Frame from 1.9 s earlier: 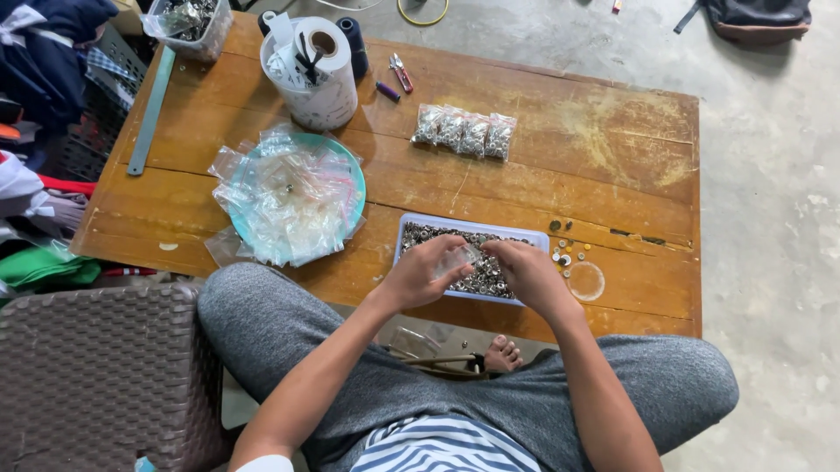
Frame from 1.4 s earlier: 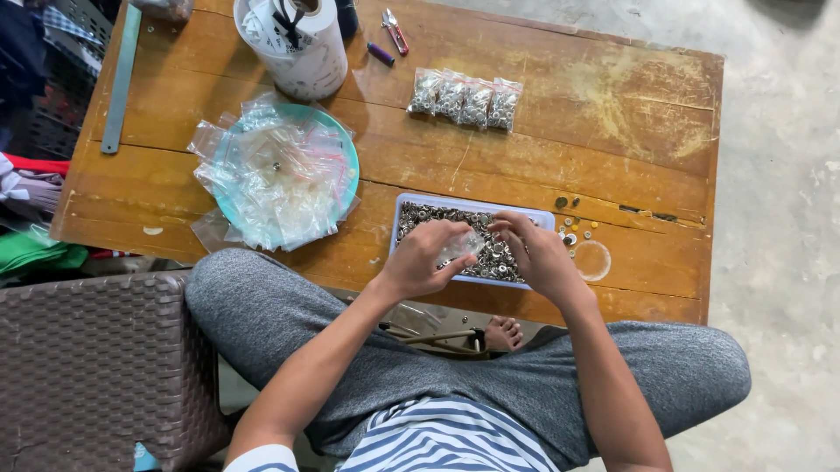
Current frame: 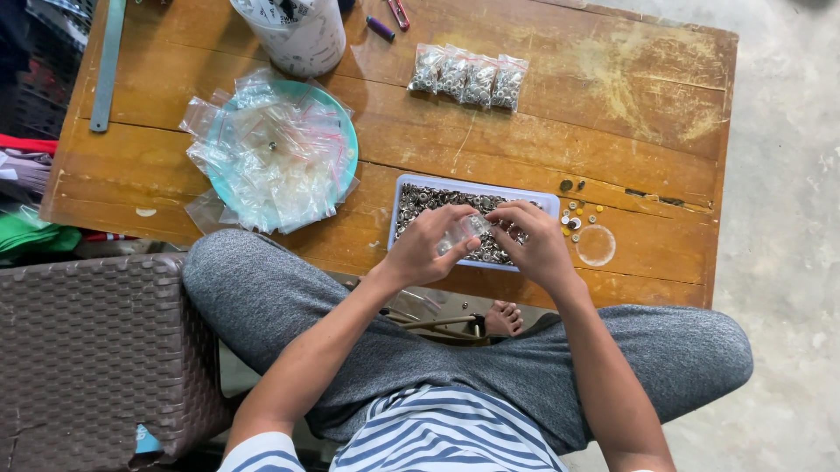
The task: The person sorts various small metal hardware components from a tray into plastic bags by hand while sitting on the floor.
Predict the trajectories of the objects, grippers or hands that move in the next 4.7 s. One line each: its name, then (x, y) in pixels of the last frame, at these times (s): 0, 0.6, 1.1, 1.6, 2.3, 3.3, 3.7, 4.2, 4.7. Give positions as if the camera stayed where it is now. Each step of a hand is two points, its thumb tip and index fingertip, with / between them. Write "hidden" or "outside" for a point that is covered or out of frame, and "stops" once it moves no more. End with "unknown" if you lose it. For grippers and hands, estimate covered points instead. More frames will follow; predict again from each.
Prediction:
small clear zip bag: (461, 235) (458, 231) (457, 238) (459, 243) (458, 242) (462, 230) (461, 231) (461, 226) (485, 220)
right hand: (491, 231)/(488, 218) (487, 229)/(487, 218) (482, 236)/(476, 226) (489, 233)/(482, 222) (483, 236)/(475, 228) (499, 225)/(496, 224) (489, 221)/(485, 217) (470, 240)/(469, 233) (509, 220)/(503, 218)

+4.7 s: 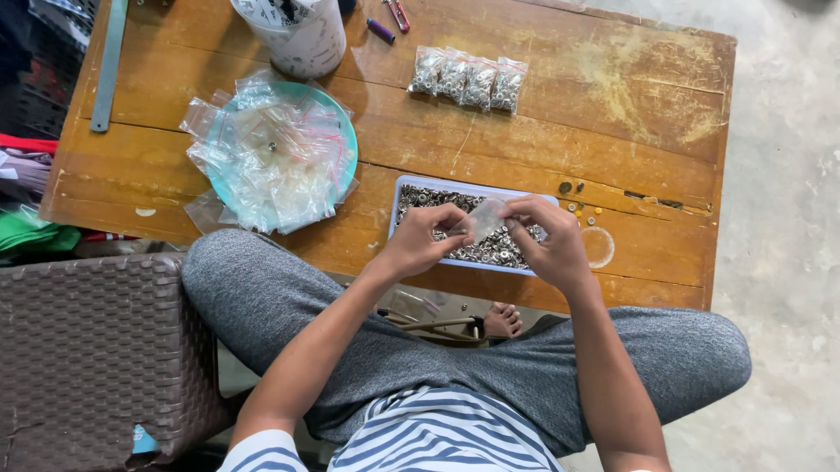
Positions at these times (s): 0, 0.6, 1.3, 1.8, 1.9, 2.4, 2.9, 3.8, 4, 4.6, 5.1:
small clear zip bag: (483, 219) (483, 217) (488, 217) (482, 213) (481, 212) (483, 204) (486, 199) (479, 199) (466, 202) (450, 221) (430, 201)
left hand: (473, 242)/(474, 230) (468, 233)/(475, 226) (469, 235)/(478, 220) (459, 217)/(461, 203) (457, 213)/(457, 206) (457, 210)/(455, 195) (460, 216)/(462, 191) (444, 206)/(452, 194) (480, 230)/(461, 175) (476, 233)/(467, 197) (444, 203)/(444, 175)
right hand: (507, 220)/(501, 217) (506, 218)/(501, 217) (512, 216)/(507, 215) (512, 216)/(508, 215) (512, 216)/(507, 215) (509, 211)/(506, 207) (510, 207)/(506, 204) (509, 207)/(505, 203) (490, 216)/(486, 211) (505, 219)/(483, 197) (512, 205)/(498, 191)

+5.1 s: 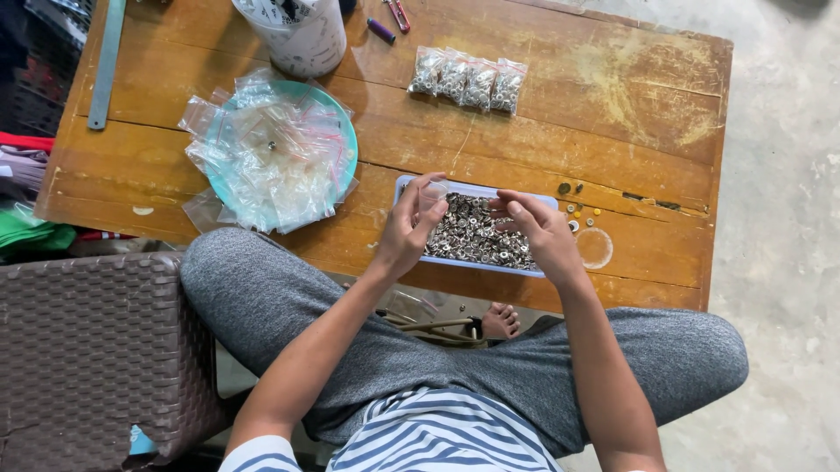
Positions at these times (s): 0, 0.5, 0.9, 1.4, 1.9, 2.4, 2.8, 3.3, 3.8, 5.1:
small clear zip bag: (429, 203) (440, 208) (426, 210) (436, 211) (464, 228) (459, 222) (452, 218) (455, 217) (448, 215) (466, 228)
left hand: (444, 205)/(444, 177) (448, 208)/(455, 183) (431, 191)/(445, 174) (448, 209)/(451, 185) (482, 239)/(483, 206) (478, 233)/(474, 207) (471, 226)/(467, 203) (475, 225)/(473, 194) (472, 223)/(460, 193) (485, 242)/(482, 208)
right hand: (511, 207)/(498, 193) (493, 223)/(501, 206) (484, 239)/(473, 223) (506, 226)/(491, 205) (518, 208)/(501, 191) (510, 204)/(496, 183) (492, 210)/(499, 237) (492, 232)/(485, 216) (500, 218)/(484, 202) (484, 226)/(488, 219)

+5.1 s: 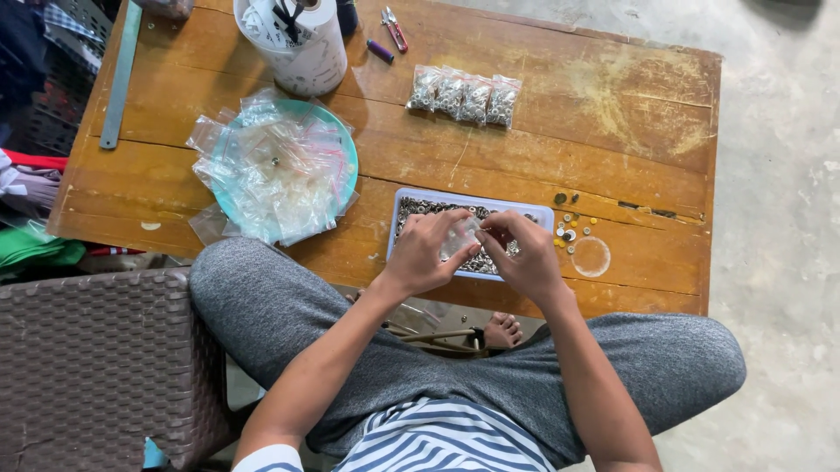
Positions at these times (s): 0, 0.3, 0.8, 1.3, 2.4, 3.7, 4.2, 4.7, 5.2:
left hand: (478, 251)/(474, 216) (478, 252)/(475, 217) (479, 257)/(476, 221) (474, 246)/(471, 221) (468, 234)/(464, 213) (476, 254)/(472, 222) (471, 242)/(470, 220) (476, 250)/(473, 224) (479, 255)/(475, 227)
right hand: (477, 235)/(480, 227) (484, 238)/(482, 226) (482, 237)/(477, 225) (494, 220)/(490, 207) (475, 236)/(470, 224) (474, 236)/(474, 221) (479, 245)/(480, 237) (492, 239)/(488, 232) (500, 229)/(496, 228)

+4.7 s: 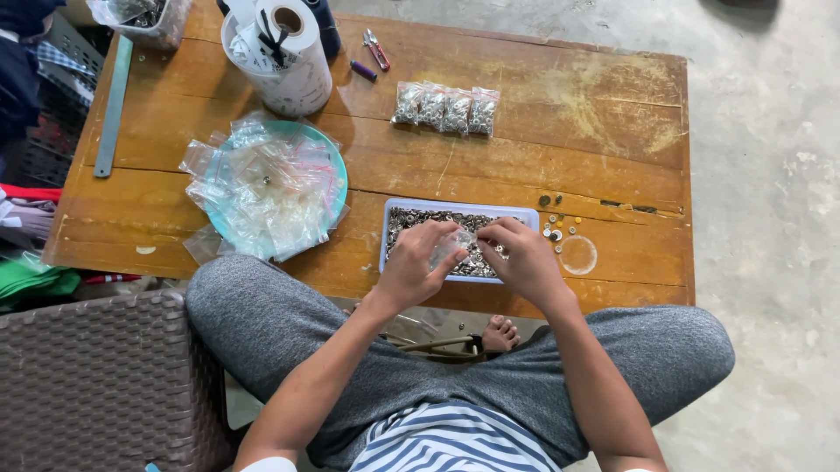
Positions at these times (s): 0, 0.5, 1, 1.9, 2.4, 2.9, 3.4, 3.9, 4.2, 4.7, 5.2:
small clear zip bag: (450, 248) (454, 251) (453, 251) (447, 246) (449, 241) (448, 242) (448, 243) (456, 254) (459, 245) (455, 225) (463, 236)
left hand: (466, 256)/(462, 231) (470, 261)/(465, 233) (465, 255)/(458, 236) (464, 252)/(454, 233) (465, 247)/(454, 228) (463, 246)/(456, 229) (464, 249)/(457, 233) (465, 260)/(460, 241) (471, 251)/(466, 231) (470, 225)/(468, 212) (475, 240)/(473, 220)
right hand: (481, 245)/(477, 238) (488, 234)/(485, 233) (468, 253)/(467, 248) (478, 238)/(471, 232) (482, 228)/(476, 216) (479, 250)/(474, 238) (483, 250)/(479, 238) (482, 248)/(481, 237) (481, 240)/(477, 230) (485, 236)/(483, 220) (481, 233)/(477, 215)

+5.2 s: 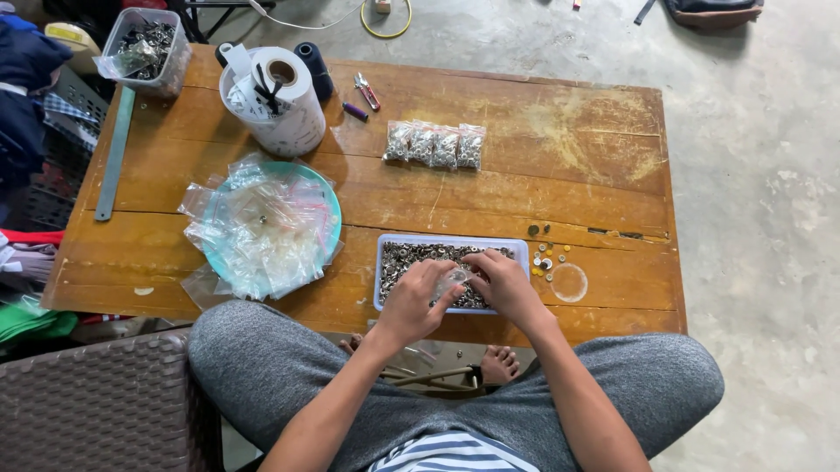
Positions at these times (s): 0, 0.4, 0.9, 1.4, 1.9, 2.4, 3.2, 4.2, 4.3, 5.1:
left hand: (460, 289)/(458, 268) (455, 286)/(452, 266) (456, 289)/(453, 270) (453, 283)/(450, 264) (456, 289)/(455, 269) (461, 291)/(458, 267) (459, 286)/(456, 265) (463, 292)/(458, 266) (463, 292)/(458, 266) (458, 303)/(458, 289)

